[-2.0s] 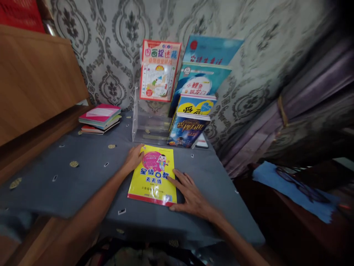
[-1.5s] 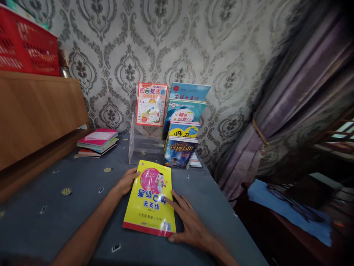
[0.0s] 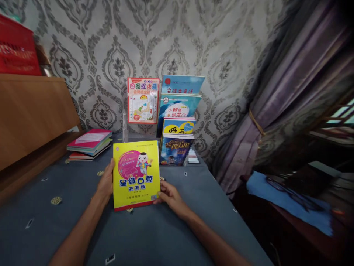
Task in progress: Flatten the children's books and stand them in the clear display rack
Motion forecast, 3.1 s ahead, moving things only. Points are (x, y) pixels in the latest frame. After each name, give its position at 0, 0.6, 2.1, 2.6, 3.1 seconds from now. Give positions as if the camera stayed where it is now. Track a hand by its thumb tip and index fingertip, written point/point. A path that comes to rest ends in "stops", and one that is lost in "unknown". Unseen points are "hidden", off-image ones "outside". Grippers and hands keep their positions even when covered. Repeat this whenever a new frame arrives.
yellow math workbook: (137, 175) (138, 179) (134, 71) (139, 77) (140, 89)
left hand: (117, 158)/(125, 159) (118, 160)/(128, 160) (112, 63)/(115, 69) (120, 72)/(121, 76) (122, 82)/(125, 84)
right hand: (155, 193)/(150, 187) (157, 186)/(150, 185) (152, 75)/(152, 67) unknown

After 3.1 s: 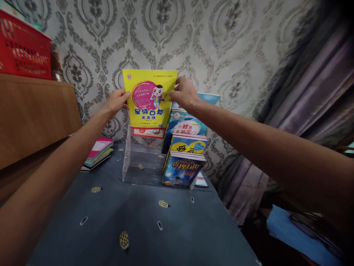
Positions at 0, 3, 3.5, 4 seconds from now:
yellow math workbook: (149, 101) (149, 108) (150, 110) (151, 110)
left hand: (131, 92)/(133, 95) (132, 92)/(138, 93) (137, 97)/(142, 99) (137, 97)/(144, 100)
right hand: (165, 92)/(167, 83) (164, 83)/(165, 82) (169, 92)/(171, 91) (170, 91)/(170, 91)

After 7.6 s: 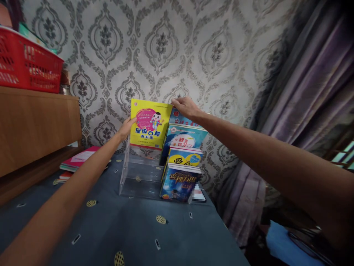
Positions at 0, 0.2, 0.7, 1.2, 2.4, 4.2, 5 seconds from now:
left hand: (139, 118)/(141, 117) (139, 117)/(141, 118) (140, 117)/(142, 118) (142, 120)/(142, 118) (143, 123)/(142, 120) (141, 121)/(135, 115) (94, 173)/(90, 164)
right hand: (170, 100)/(173, 110) (171, 101)/(174, 111) (172, 103)/(172, 110) (177, 109)/(173, 111) (174, 111)/(171, 108) (175, 121)/(170, 118) (148, 238)/(141, 238)

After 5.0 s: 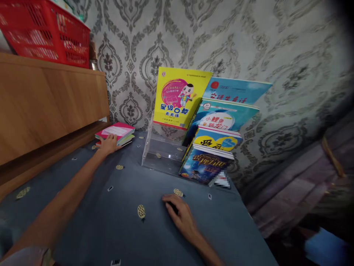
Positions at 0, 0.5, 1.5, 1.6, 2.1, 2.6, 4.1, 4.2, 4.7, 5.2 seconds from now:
pink picture puzzle book: (116, 132) (115, 137) (128, 215) (128, 215) (166, 229) (169, 224) stops
left hand: (121, 145)/(118, 138) (113, 148)/(115, 147) (118, 187)/(120, 176) (120, 189)/(124, 178) (161, 193)/(166, 186) (163, 192)/(167, 189) (178, 238)/(190, 235) (178, 248)/(192, 248) outside (151, 196)/(156, 186)
right hand: (166, 204)/(160, 202) (166, 204)/(160, 203) (166, 206)/(159, 205) (166, 206)/(159, 206) (170, 203)/(164, 203) (166, 205)/(165, 188) (181, 192)/(177, 183) (181, 192)/(177, 183) (180, 194)/(177, 184) (180, 195)/(175, 186)

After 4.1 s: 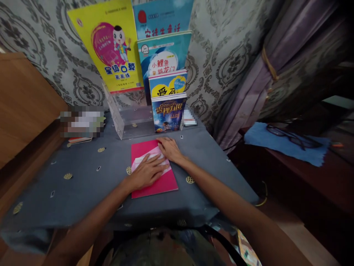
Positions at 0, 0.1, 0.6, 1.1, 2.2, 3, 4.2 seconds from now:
pink picture puzzle book: (152, 166) (152, 166) (152, 166) (152, 166) (152, 166) (143, 181) (147, 163)
left hand: (161, 172)/(170, 167) (162, 178)/(172, 174) (163, 188)/(174, 183) (136, 157)/(138, 149) (148, 213)/(150, 188) (121, 189)/(114, 170) (130, 156)/(132, 152)
right hand: (159, 143)/(155, 139) (159, 144)/(155, 139) (158, 146)/(155, 140) (159, 147)/(154, 142) (158, 149)/(154, 145) (151, 160)/(150, 162) (160, 152)/(161, 144)

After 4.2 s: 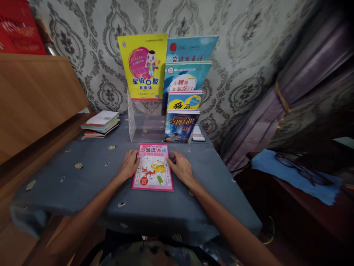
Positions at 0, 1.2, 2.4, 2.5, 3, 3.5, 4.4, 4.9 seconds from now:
pink picture puzzle book: (153, 167) (154, 167) (135, 167) (135, 167) (136, 166) (135, 166) (151, 165) (150, 162)
left hand: (138, 158)/(140, 154) (141, 151)/(143, 150) (159, 166)/(155, 162) (159, 165)/(155, 163) (158, 161)/(154, 165) (159, 164)/(155, 165) (142, 164)/(139, 161) (141, 157)/(140, 152)
right hand: (167, 159)/(169, 153) (160, 152)/(157, 147) (167, 153)/(163, 151) (167, 153)/(163, 151) (170, 149)/(165, 148) (165, 155)/(160, 154) (162, 152)/(158, 148) (162, 150)/(158, 147)

